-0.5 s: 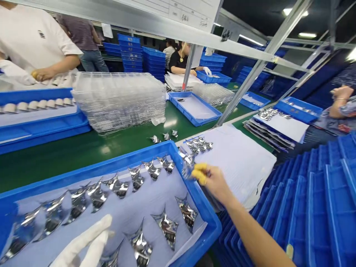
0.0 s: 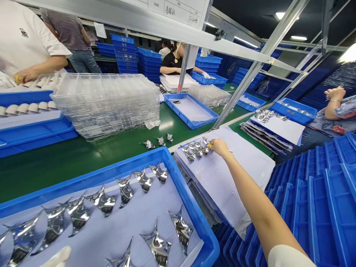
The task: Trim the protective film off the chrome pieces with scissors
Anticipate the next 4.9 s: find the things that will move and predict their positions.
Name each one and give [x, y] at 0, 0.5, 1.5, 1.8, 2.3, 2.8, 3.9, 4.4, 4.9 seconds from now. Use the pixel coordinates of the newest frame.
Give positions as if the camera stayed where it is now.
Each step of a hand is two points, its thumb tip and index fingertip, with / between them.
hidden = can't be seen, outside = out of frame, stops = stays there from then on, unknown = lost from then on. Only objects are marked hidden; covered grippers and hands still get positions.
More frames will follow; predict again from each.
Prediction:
curved chrome piece: [206, 145] [201, 151] stops

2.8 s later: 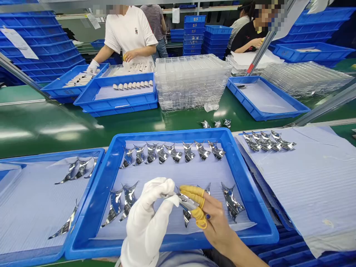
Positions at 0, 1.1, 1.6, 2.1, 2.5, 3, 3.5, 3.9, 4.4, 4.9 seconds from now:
curved chrome piece: [185, 201] [184, 209] [184, 208] [183, 212] [186, 214] [184, 216] [187, 217] [187, 213] [188, 216] [191, 211]
left hand: [170, 198]/[169, 186] [169, 204]/[175, 197] [169, 203]/[173, 196] [170, 205]/[174, 197] [172, 204]/[175, 196] [171, 207]/[173, 198] [173, 206]/[176, 197] stops
right hand: [192, 207]/[178, 198] [196, 215]/[180, 210] [195, 210]/[179, 208] [197, 216]/[179, 210] [196, 215]/[177, 210] [199, 219]/[180, 216] [197, 215]/[178, 207] [197, 209]/[182, 199] [197, 212]/[179, 204] [201, 211]/[184, 202]

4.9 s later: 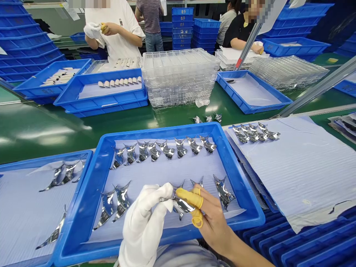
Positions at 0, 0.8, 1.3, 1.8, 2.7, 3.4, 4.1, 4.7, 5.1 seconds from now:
curved chrome piece: [181, 203] [179, 193] [180, 192] [189, 192] [200, 185] [196, 187] [196, 189] [194, 187] [192, 196]
left hand: [163, 201]/[166, 190] [163, 205]/[166, 191] [170, 208]/[172, 195] [179, 188]/[174, 182] [191, 196]/[192, 183] [184, 198]/[189, 192] [176, 193]/[178, 187] [176, 194]/[180, 187] [169, 182]/[176, 174]
right hand: [192, 202]/[174, 195] [191, 198]/[182, 197] [186, 189]/[187, 197] [195, 200]/[198, 203] [205, 189]/[203, 202] [200, 194]/[198, 206] [210, 198]/[195, 195] [207, 194]/[194, 197] [197, 193]/[197, 204]

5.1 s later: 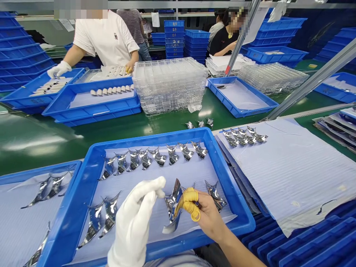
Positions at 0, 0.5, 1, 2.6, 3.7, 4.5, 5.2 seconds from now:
curved chrome piece: [175, 205] [176, 226] [178, 228] [264, 134] stops
curved chrome piece: [173, 215] [173, 215] [173, 215] [174, 211] [173, 193] [168, 201] [171, 198]
slim metal trimming tool: [199, 205] [195, 209] [195, 208] hidden [201, 218] [197, 237] [194, 217]
left hand: [153, 193]/[161, 183] [168, 194]/[179, 201] [162, 183]/[172, 207] [174, 192]/[173, 192] [176, 208]/[157, 173] [149, 197]/[150, 188] [154, 203]/[156, 196]
right hand: [182, 202]/[182, 213] [183, 213]/[186, 222] [183, 210]/[186, 219] unknown

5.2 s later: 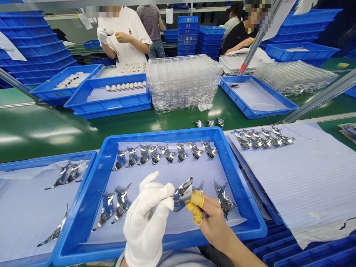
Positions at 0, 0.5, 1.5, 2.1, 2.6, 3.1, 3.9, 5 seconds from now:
curved chrome piece: [182, 194] [184, 193] [178, 191] [179, 197] [178, 206] [180, 204] [178, 207] [181, 217]
slim metal trimming tool: [206, 216] [207, 210] [204, 224] [206, 210] [209, 214] [204, 222] [211, 211] [211, 215]
left hand: [168, 197]/[171, 190] [174, 205]/[175, 199] [158, 188]/[168, 179] [165, 188]/[165, 180] [166, 178]/[164, 174] [175, 183]/[168, 174] [173, 176]/[168, 170] unknown
right hand: [191, 203]/[186, 213] [190, 202]/[187, 214] [200, 207]/[183, 201] [184, 206]/[189, 219] [188, 208]/[190, 221] [192, 200]/[191, 210] [189, 206]/[190, 213] [189, 205]/[192, 218]

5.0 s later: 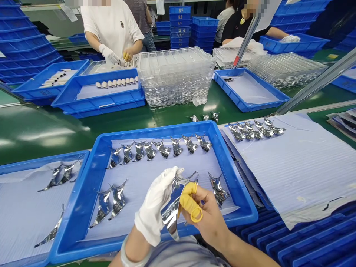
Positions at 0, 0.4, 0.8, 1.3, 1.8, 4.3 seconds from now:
curved chrome piece: [174, 207] [173, 198] [173, 195] [174, 191] [177, 189] [175, 205]
slim metal trimming tool: [202, 203] [202, 207] [201, 204] [202, 216] [201, 204] [203, 206]
right hand: [180, 195]/[185, 208] [179, 205]/[186, 213] [180, 201]/[186, 212] [188, 200]/[177, 205] [183, 195]/[183, 207] [175, 200]/[187, 208]

